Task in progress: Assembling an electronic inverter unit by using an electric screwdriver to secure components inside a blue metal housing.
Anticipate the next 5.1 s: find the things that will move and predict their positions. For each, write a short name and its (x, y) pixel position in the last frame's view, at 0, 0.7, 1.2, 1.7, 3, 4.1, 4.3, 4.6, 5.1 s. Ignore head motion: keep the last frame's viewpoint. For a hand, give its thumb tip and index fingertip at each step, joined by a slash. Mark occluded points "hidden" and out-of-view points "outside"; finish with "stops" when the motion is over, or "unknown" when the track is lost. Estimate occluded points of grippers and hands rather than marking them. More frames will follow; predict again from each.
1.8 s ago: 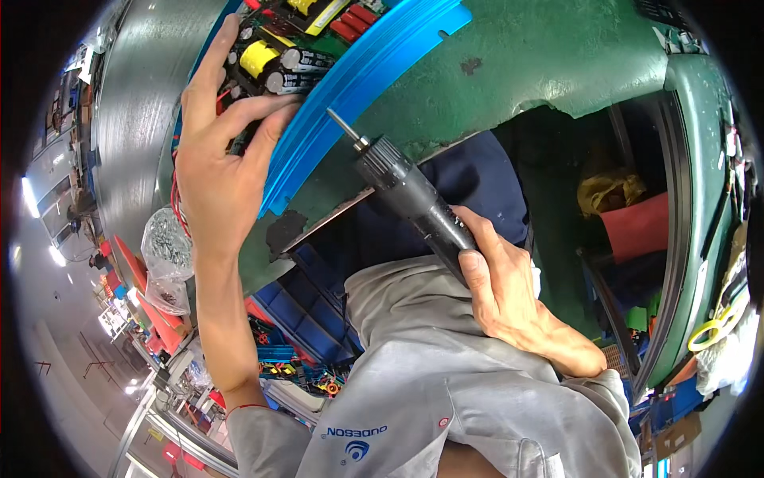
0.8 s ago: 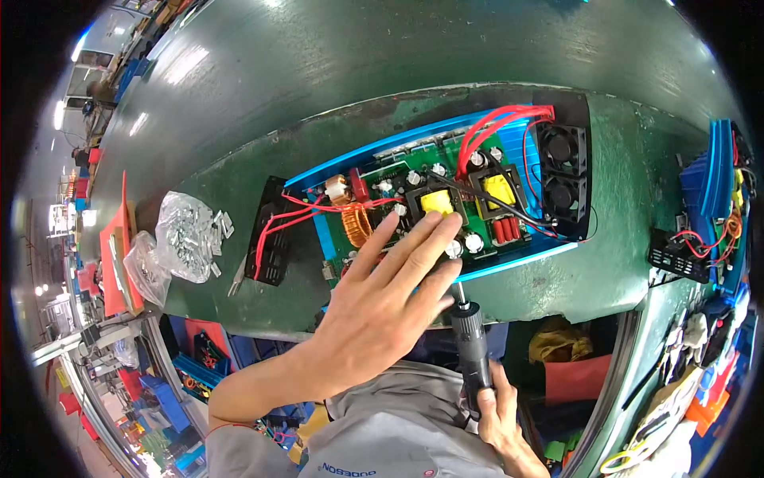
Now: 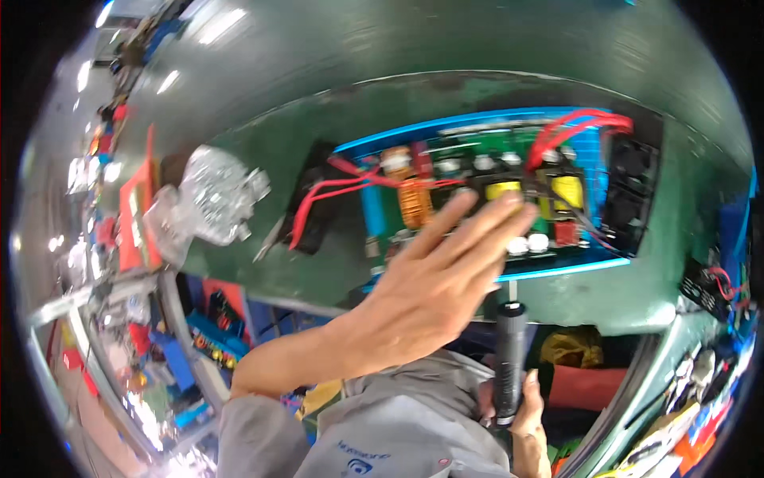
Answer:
black electric screwdriver: (509, 358) (495, 351) (474, 335) (464, 335) (459, 336) (473, 358) (487, 356) (511, 352) (445, 336)
left hand: (485, 288)/(492, 262) (240, 192)/(232, 186) (346, 215)/(346, 202) (443, 235)/(452, 231) (439, 234)/(451, 228) (427, 298)/(458, 268) (455, 284)/(474, 251) (340, 210)/(336, 191) (249, 173)/(246, 163)
right hand: (537, 373)/(484, 372) (517, 387)/(493, 357) (498, 375)/(484, 347) (480, 374)/(481, 346) (487, 371)/(466, 351) (504, 374)/(448, 366) (512, 372)/(456, 364) (531, 381)/(497, 360) (468, 374)/(460, 347)

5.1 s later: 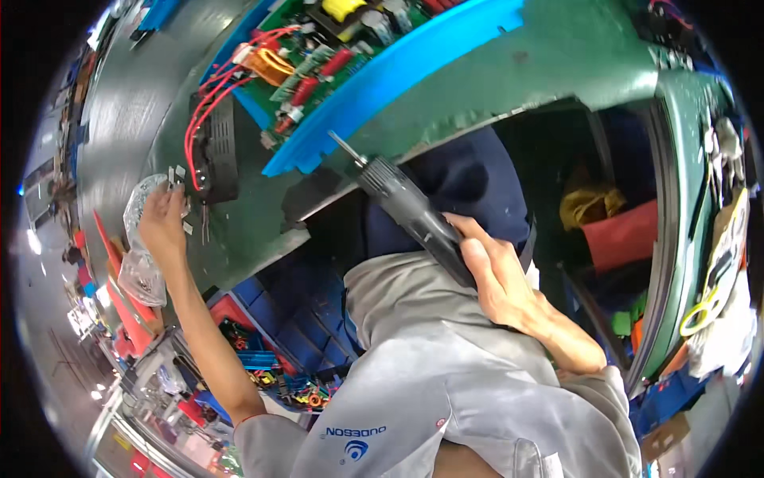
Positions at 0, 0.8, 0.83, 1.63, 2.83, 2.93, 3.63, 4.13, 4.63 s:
black electric screwdriver: (413, 213) (412, 215) (410, 214) (430, 232) (435, 230) (433, 231) (435, 234) (509, 222) (577, 10)
blue inverter unit: (346, 48) (346, 48) (346, 48) (346, 48) (346, 48) (346, 48) (346, 48) (346, 48) (350, 15)
left hand: (171, 188)/(167, 184) (266, 108)/(269, 95) (282, 109)/(283, 98) (314, 134)/(303, 126) (308, 179)/(317, 125) (311, 180)/(317, 124) (312, 187)/(316, 124) (272, 183)/(241, 158) (329, 105)/(310, 91)
right hand: (464, 241)/(442, 220) (456, 230)/(427, 220) (456, 230)/(427, 221) (480, 225)/(424, 252) (491, 244)/(442, 262) (489, 246)/(443, 261) (490, 251)/(448, 274) (555, 240)/(503, 244) (597, 76)/(617, 41)

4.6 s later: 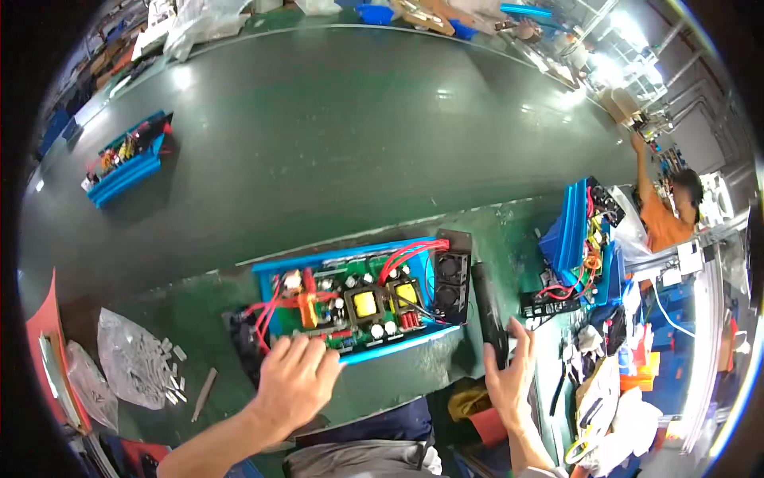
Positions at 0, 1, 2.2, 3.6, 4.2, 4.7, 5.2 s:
black electric screwdriver: (489, 311) (514, 299) stops
blue inverter unit: (355, 302) (137, 209) stops
blue inverter unit: (127, 160) (106, 170) (405, 348) (375, 331) stops
left hand: (331, 369)/(324, 359) (92, 167)/(98, 182) (342, 341)/(342, 334) (301, 378)/(286, 352) (312, 377)/(298, 374) (302, 360)/(279, 339) (307, 383)/(286, 363)
right hand: (489, 351)/(508, 326) (440, 372)/(437, 364) (486, 365)/(497, 346) (509, 326)/(507, 301) (300, 325)/(272, 316) (369, 339)/(359, 336) (370, 343)/(367, 336)

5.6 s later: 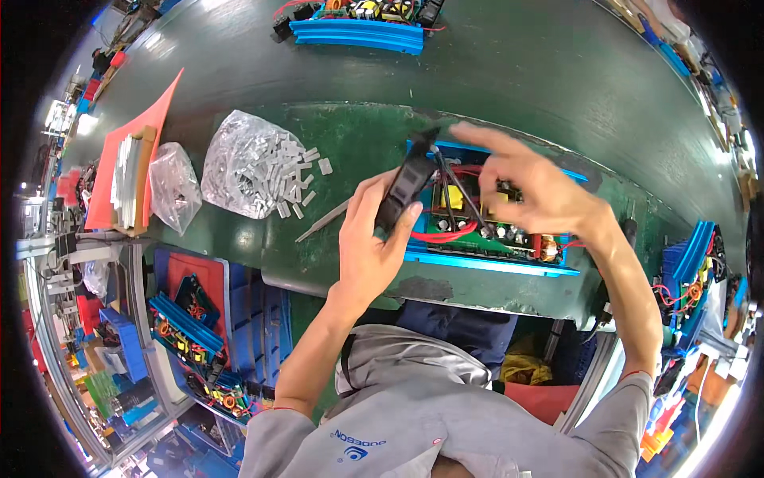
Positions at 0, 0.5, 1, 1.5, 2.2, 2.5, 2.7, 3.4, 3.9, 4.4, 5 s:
black electric screwdriver: (628, 233) (628, 233) (628, 233) (628, 233) (628, 233) (628, 233) (628, 233) (628, 233) (597, 321) (508, 340) (513, 330)
metal tweezers: (322, 220) (322, 220) (335, 217) (318, 262) (280, 285) (382, 282) (474, 292) (504, 289) (502, 265) (503, 249) (500, 250)
small metal clamp bar: hidden hidden hidden hidden (303, 164) (437, 260) (510, 315) (528, 301) (515, 261) hidden hidden
left hand: (414, 212)/(397, 175) (409, 194)/(394, 156) (334, 235)/(330, 221) (331, 257)/(327, 247) (289, 283)/(297, 272) (371, 275)/(375, 262) (464, 293)/(465, 274) (487, 287)/(483, 271) (476, 252)/(480, 245) (484, 237)/(485, 224) (485, 236)/(484, 221)
right hand: (491, 198)/(497, 194) (516, 272)/(523, 245) (514, 268)/(514, 250) (321, 161)/(308, 151) (297, 232)/(300, 224) (464, 305)/(455, 286) (516, 320)/(506, 299) (566, 306)/(578, 289) (576, 343)/(593, 332) (482, 376)/(485, 355) (495, 364)/(487, 345)

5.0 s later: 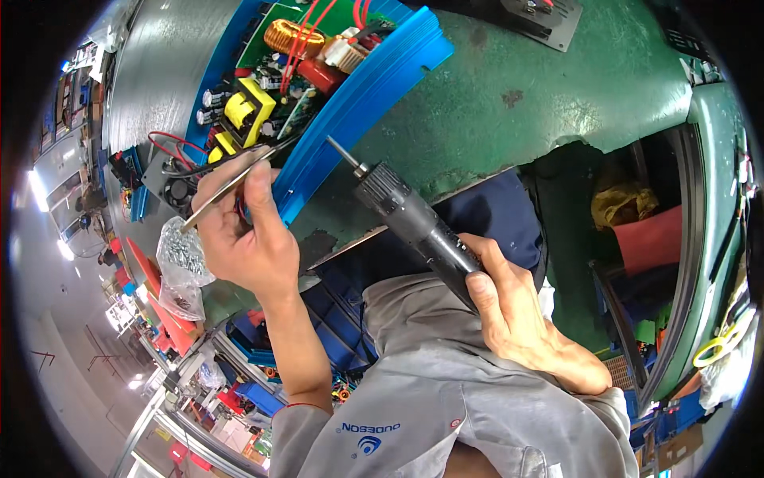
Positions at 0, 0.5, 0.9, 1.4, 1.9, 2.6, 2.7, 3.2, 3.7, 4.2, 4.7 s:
black electric screwdriver: (415, 227) (415, 230) (457, 260) (463, 254) (454, 259) (447, 257) (443, 257) (450, 271) (443, 267) (449, 252) (450, 275)
blue inverter unit: (298, 102) (298, 102) (298, 102) (298, 102) (298, 102) (326, 114) (325, 116) (333, 132) (333, 140) (249, 51) (292, 76)
metal tweezers: (233, 185) (229, 180) (277, 206) (288, 231) (281, 251) (275, 268) (273, 273) (275, 278) (273, 282) (279, 151) outside
small metal clamp bar: hidden hidden (297, 151) (290, 140) (280, 147) stops
left hand: (252, 166)/(235, 157) (247, 163)/(229, 153) (303, 182)/(272, 173) (318, 193)/(283, 176) (199, 285)/(222, 241) (298, 242)/(273, 242) (295, 244)/(273, 245) (296, 249)/(274, 251) (293, 256)/(274, 257) (222, 64)/(211, 22) outside
right hand: (466, 276)/(458, 242) (474, 265)/(452, 255) (512, 269)/(463, 290) (526, 278)/(470, 293) (471, 324)/(464, 293) (460, 324)/(454, 292) (457, 325)/(452, 293) (458, 331)/(453, 301) (459, 328)/(450, 290) (461, 320)/(456, 291) (459, 333)/(456, 310)

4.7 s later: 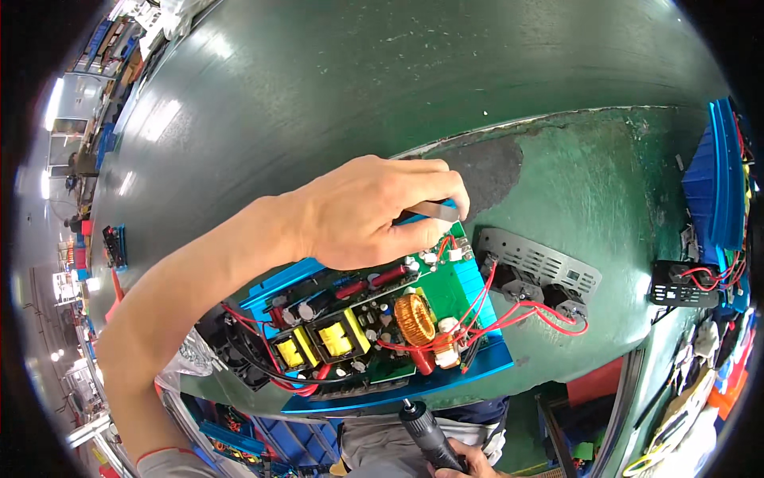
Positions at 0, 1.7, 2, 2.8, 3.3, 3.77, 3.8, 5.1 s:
black electric screwdriver: (432, 440) (474, 427) (480, 412) (631, 270) (627, 267) (627, 267) (627, 267) (634, 269)
blue inverter unit: (372, 317) (374, 299) stops
metal tweezers: (432, 212) hidden hidden hidden hidden hidden hidden (296, 366)
left hand: (432, 233)/(444, 215) (404, 390)/(411, 361) (303, 388)/(293, 373) (186, 340)/(177, 341) (197, 351)/(201, 347) (313, 436)/(340, 403) (297, 438)/(335, 399) (316, 363)/(315, 359)
right hand: (430, 473)/(427, 456) (506, 425)/(446, 441) (498, 437)/(490, 411) (615, 328)/(640, 295) (445, 418)/(443, 414) (400, 391)/(402, 386) (405, 378)/(409, 372) (626, 277)/(655, 253)

